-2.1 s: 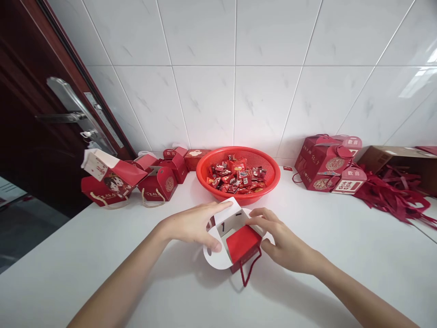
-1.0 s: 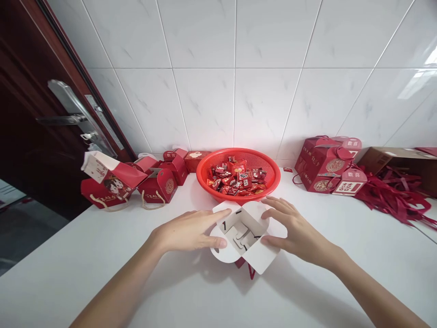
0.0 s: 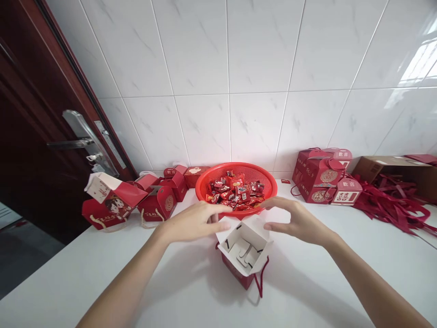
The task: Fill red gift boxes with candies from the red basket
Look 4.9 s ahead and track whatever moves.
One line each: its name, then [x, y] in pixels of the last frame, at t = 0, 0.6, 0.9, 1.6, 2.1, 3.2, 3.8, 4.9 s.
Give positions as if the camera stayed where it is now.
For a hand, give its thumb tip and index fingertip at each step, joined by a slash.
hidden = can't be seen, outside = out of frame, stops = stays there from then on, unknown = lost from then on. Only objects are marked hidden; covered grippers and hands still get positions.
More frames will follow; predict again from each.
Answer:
left hand: [231, 223]/[234, 211] [231, 217]/[241, 198] [229, 203]/[235, 200] [237, 191]/[238, 187] [237, 194]/[243, 177] [239, 183]/[244, 173] [234, 186]/[241, 182] [227, 190]/[240, 190]
right hand: [263, 223]/[258, 208] [245, 184]/[246, 185] [244, 187]/[245, 188] [243, 184]/[244, 182] [251, 185]/[247, 177] [243, 189]/[242, 184] [248, 184]/[249, 184] [248, 185]/[250, 184]

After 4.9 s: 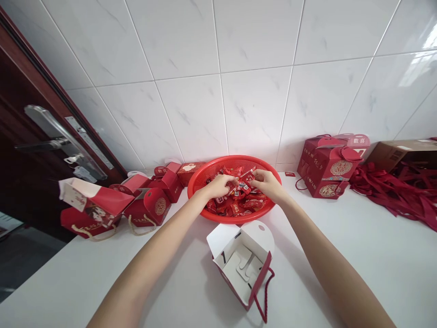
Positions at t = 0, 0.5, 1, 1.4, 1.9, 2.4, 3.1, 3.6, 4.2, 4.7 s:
red and yellow snack packet: hidden hidden hidden hidden [247, 201] [233, 174] [239, 175] [243, 179] [245, 178] [252, 170]
handful of red wrapped candies: [242, 185] [243, 185] [251, 186] [251, 184] [251, 186] [253, 184] [255, 185] [253, 190] [254, 190] [258, 186]
left hand: [225, 188]/[239, 187] [228, 188]/[239, 186] [244, 211]/[253, 203] [243, 211]/[240, 205] [238, 196]/[239, 198] [230, 172]/[226, 179] [237, 166]/[242, 165] [245, 174]/[245, 166] [240, 173]/[246, 161] [242, 203]/[249, 204]
right hand: [248, 183]/[250, 182] [248, 182]/[251, 181] [251, 178]/[256, 179] [252, 179]/[258, 179] [251, 179]/[256, 179] [252, 176]/[257, 176] [251, 176]/[257, 175] [245, 179]/[254, 173] [246, 176]/[253, 173] [256, 169]/[258, 165]

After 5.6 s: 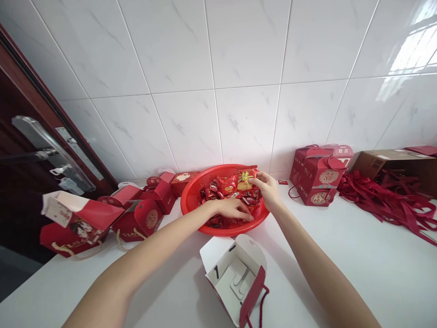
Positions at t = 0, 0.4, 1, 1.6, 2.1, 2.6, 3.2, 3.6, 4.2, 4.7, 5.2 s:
red gift box with red cord handles: [236, 278] [236, 278] [236, 278] [236, 278] [236, 278] [236, 278] [236, 278] [236, 278] [236, 278] [239, 286] [236, 287]
red and yellow snack packet: [247, 179] [247, 179] [247, 179] [247, 179] [247, 179] [247, 179] [247, 178] [242, 179] [218, 208] [226, 212] [227, 254]
handful of red wrapped candies: [252, 196] [253, 197] [251, 197] [250, 197] [251, 197] [251, 197] [239, 202] [232, 206] [225, 257] [223, 311] [223, 311]
left hand: [251, 220]/[252, 222] [247, 206]/[237, 212] [228, 184]/[220, 189] [244, 223]/[247, 225] [235, 214]/[240, 217] [236, 219]/[240, 215] [221, 201]/[223, 201] [223, 206]/[230, 202] [222, 237]/[231, 246] [225, 265]/[234, 255] unknown
right hand: [248, 178]/[251, 177] [248, 178]/[251, 177] [248, 179]/[251, 177] [248, 178]/[251, 177] [249, 178]/[251, 176] [248, 178]/[251, 176] [249, 177]/[252, 177] [246, 178]/[251, 181] [227, 206]/[229, 200] [234, 214]/[234, 204] [240, 250]/[225, 239]

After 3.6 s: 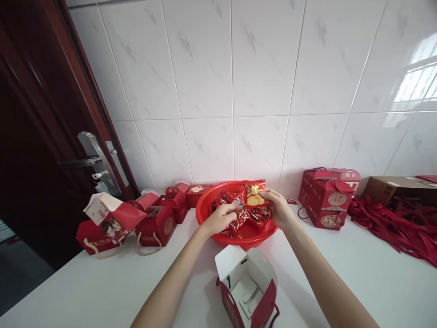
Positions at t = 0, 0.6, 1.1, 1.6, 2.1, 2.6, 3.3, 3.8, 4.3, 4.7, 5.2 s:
red gift box with red cord handles: [247, 290] [247, 290] [250, 298] [247, 299] [244, 300] [246, 305] [244, 306] [247, 309] [256, 312] [263, 316] [260, 302]
red and yellow snack packet: [255, 193] [238, 215] [246, 218] [243, 258] [249, 289] [246, 295] [245, 302] [246, 303] [247, 306] hidden hidden
handful of red wrapped candies: [247, 217] [245, 255] [244, 298] [244, 298] hidden hidden hidden hidden hidden hidden hidden
left hand: [236, 218]/[242, 215] [236, 246]/[244, 256] [239, 273]/[246, 266] unknown
right hand: [259, 193]/[263, 196] [246, 213]/[247, 209] [253, 220]/[252, 212] [255, 257]/[242, 245] [262, 279]/[248, 286] [262, 276]/[258, 284] [255, 297]/[264, 303] [256, 320]/[261, 312] [272, 298]/[263, 280] [278, 280]/[274, 257] [271, 285]/[268, 289]

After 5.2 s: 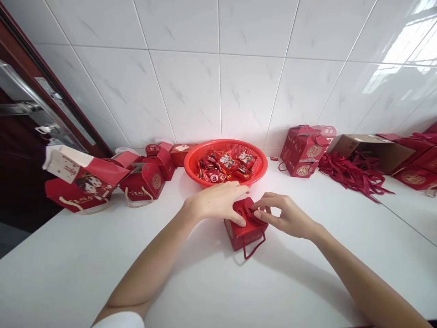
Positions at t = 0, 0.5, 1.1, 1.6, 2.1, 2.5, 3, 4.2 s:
red gift box with red cord handles: [245, 225] [247, 225] [246, 219] [246, 220] [253, 220] [254, 220] [256, 214] [327, 166]
left hand: [249, 226]/[246, 204] [259, 224]/[249, 204] [252, 214]/[247, 201] [244, 218]/[244, 205] [252, 219]/[251, 205] [238, 210]/[248, 201] [261, 189]/[264, 171] [246, 181]/[247, 178]
right hand: [255, 212]/[252, 216] [259, 207]/[253, 199] [260, 209]/[254, 200] [266, 211]/[258, 195] [255, 206]/[253, 198] [256, 213]/[251, 206] [257, 192]/[253, 172] [334, 146]/[339, 145]

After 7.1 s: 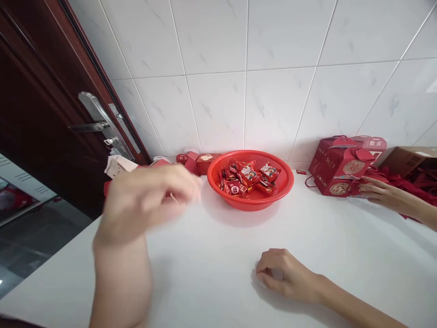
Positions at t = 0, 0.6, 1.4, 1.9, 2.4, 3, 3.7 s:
red gift box with cream rope handles: [179, 191] [190, 196] [262, 231] [255, 238] [257, 238] [248, 247] [239, 239]
left hand: [190, 176]/[190, 182] [183, 188]/[175, 189] [260, 242]/[265, 249] [247, 220]/[243, 235] [264, 253]/[256, 234] [253, 270]/[259, 231] [240, 261]/[250, 221]
right hand: [261, 275]/[260, 285] [262, 270]/[260, 277] [267, 221]/[264, 228] [272, 230]/[286, 237] [264, 269]/[271, 239] [258, 279]/[257, 245] [247, 272]/[251, 246]

